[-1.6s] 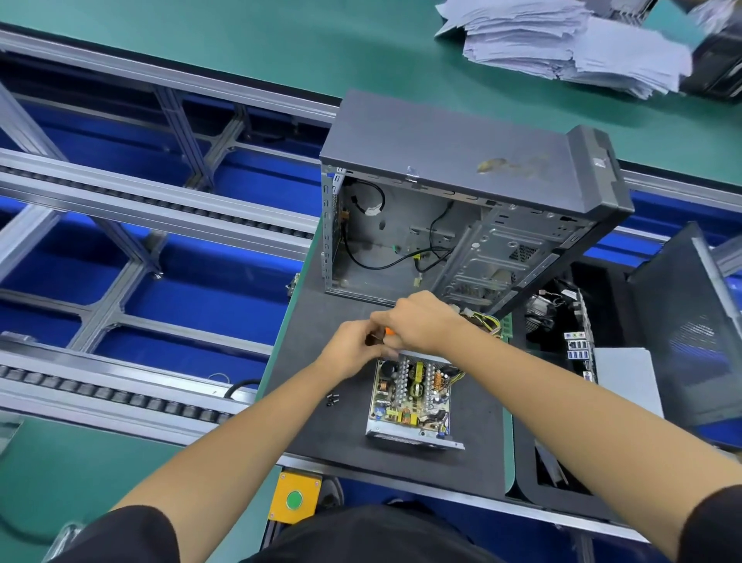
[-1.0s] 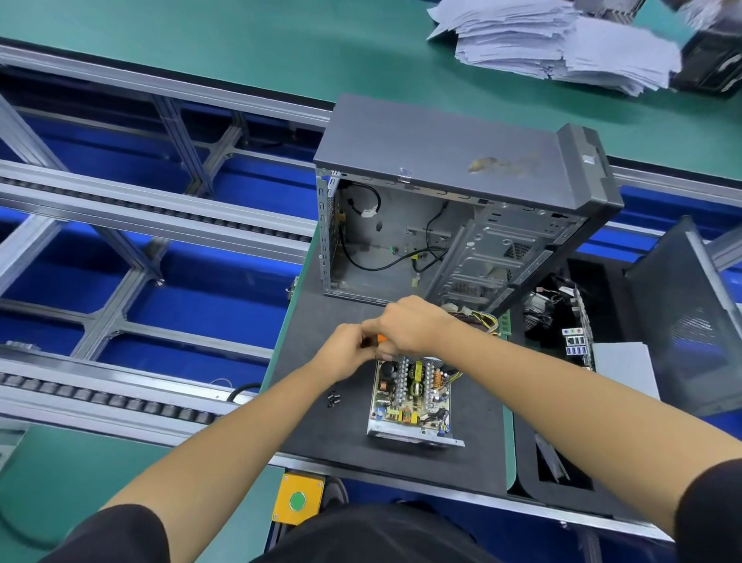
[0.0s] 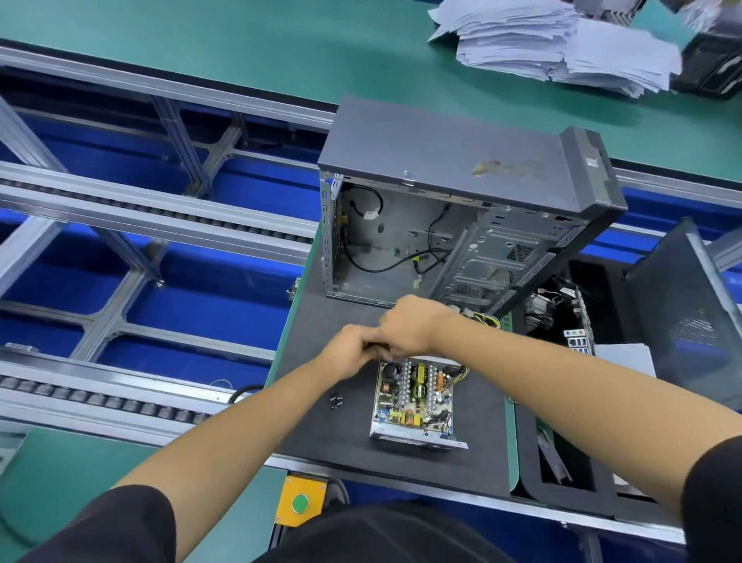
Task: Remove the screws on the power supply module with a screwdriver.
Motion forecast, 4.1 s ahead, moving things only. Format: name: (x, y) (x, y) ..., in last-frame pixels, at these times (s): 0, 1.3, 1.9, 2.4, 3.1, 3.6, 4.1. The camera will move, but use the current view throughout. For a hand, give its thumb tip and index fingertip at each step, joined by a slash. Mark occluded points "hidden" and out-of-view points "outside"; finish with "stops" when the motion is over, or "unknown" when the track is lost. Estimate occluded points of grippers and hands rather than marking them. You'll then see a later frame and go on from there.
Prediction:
orange-handled screwdriver: (385, 345) (379, 336) (409, 342) (443, 344) (493, 354) (517, 358) (523, 368)
left hand: (379, 351)/(391, 349) (372, 354)/(375, 337) (320, 398)/(324, 394) (334, 391)/(335, 391) (431, 375)/(438, 369) (451, 378)/(456, 377) (454, 387)/(467, 384)
right hand: (380, 344)/(374, 334) (384, 335)/(389, 324) (406, 341)/(412, 338) (442, 345)/(448, 345) (499, 351)/(504, 349) (525, 352)/(527, 350) (534, 359)/(534, 358)

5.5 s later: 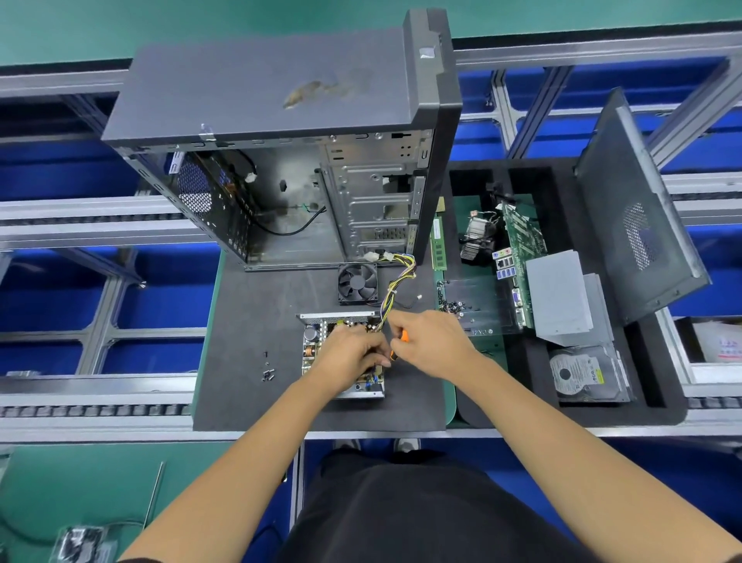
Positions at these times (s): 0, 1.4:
right hand: (398, 342)/(404, 337) (383, 353)/(381, 331)

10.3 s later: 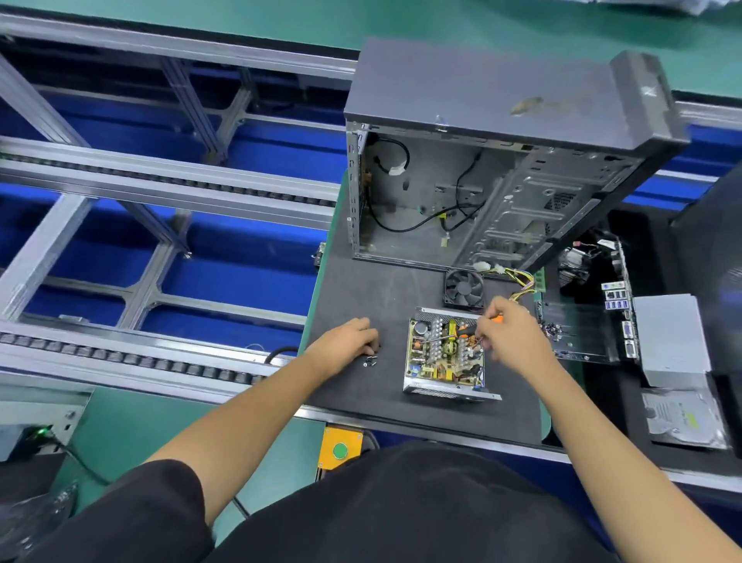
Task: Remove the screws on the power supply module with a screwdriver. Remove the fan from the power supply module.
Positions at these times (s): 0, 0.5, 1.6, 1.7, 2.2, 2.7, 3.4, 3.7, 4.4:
orange-handled screwdriver: (494, 320) (494, 320) (453, 312) (452, 313) (484, 307) (521, 304) (617, 293) (622, 308) (545, 319)
yellow and black power supply cable bundle: (523, 282) (523, 282) (523, 282) (523, 282) (523, 282) (523, 282) (531, 285) (539, 290) (466, 284)
left hand: (368, 347)/(373, 348) (382, 332)/(387, 329) (393, 321)/(396, 320) (395, 321)/(398, 320) (421, 311)/(421, 309) (450, 303)/(451, 298) (526, 321)/(505, 308) (510, 318)/(496, 319) (463, 313)/(472, 308)
right hand: (482, 327)/(482, 327) (484, 323)/(486, 329) (469, 313)/(472, 312) (467, 310)/(472, 310) (501, 308)/(504, 307) (539, 305)/(543, 308) (639, 299)/(645, 303) (647, 310)/(649, 311) (557, 314)/(568, 315)

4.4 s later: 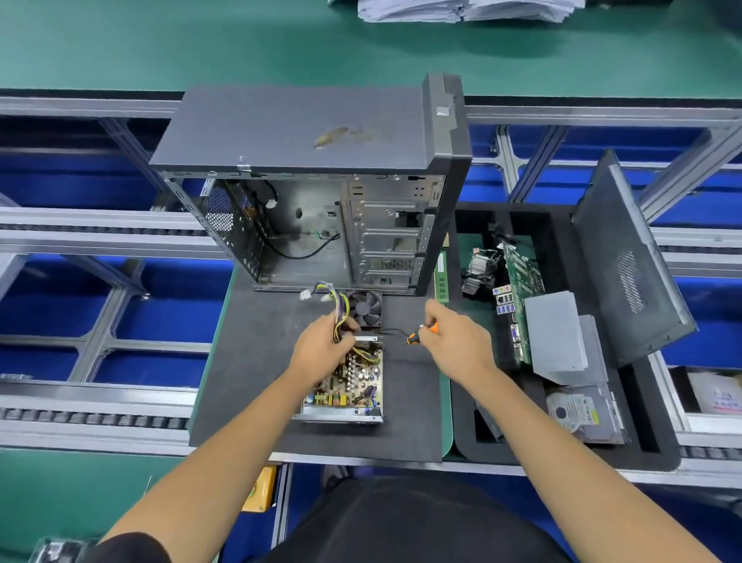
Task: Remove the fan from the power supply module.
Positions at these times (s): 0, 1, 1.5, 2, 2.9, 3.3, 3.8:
orange-handled screwdriver: (417, 335) (405, 334) (400, 332) (371, 318) (368, 331) stops
yellow and black power supply cable bundle: (341, 308) (346, 305) (347, 305) (316, 311) (306, 322) stops
left hand: (347, 336)/(356, 330) (349, 337)/(354, 335) (349, 338)/(354, 334) (357, 333)/(352, 297) (383, 340)/(368, 331) stops
right hand: (428, 328)/(437, 329) (415, 327)/(420, 328) (408, 325)/(411, 325) (392, 330)/(369, 318) (370, 331)/(353, 310) (369, 328)/(374, 311) (368, 332)/(358, 311)

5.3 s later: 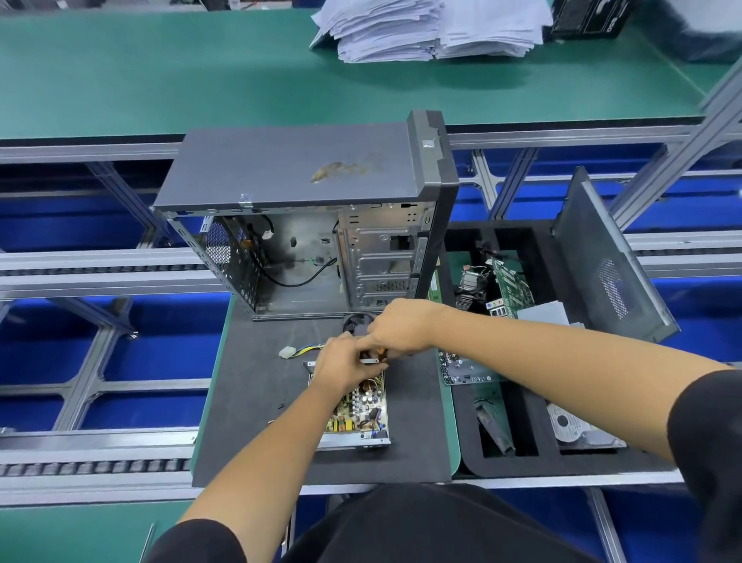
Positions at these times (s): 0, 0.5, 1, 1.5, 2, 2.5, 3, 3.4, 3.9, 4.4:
right hand: (386, 345)/(369, 341) (384, 346)/(374, 339) (378, 344)/(377, 334) (377, 344)/(377, 337) (380, 342)/(374, 335) (385, 347)/(377, 339) (388, 349)/(369, 340) (377, 345)/(396, 338) (380, 345)/(373, 340) (379, 357)/(378, 335)

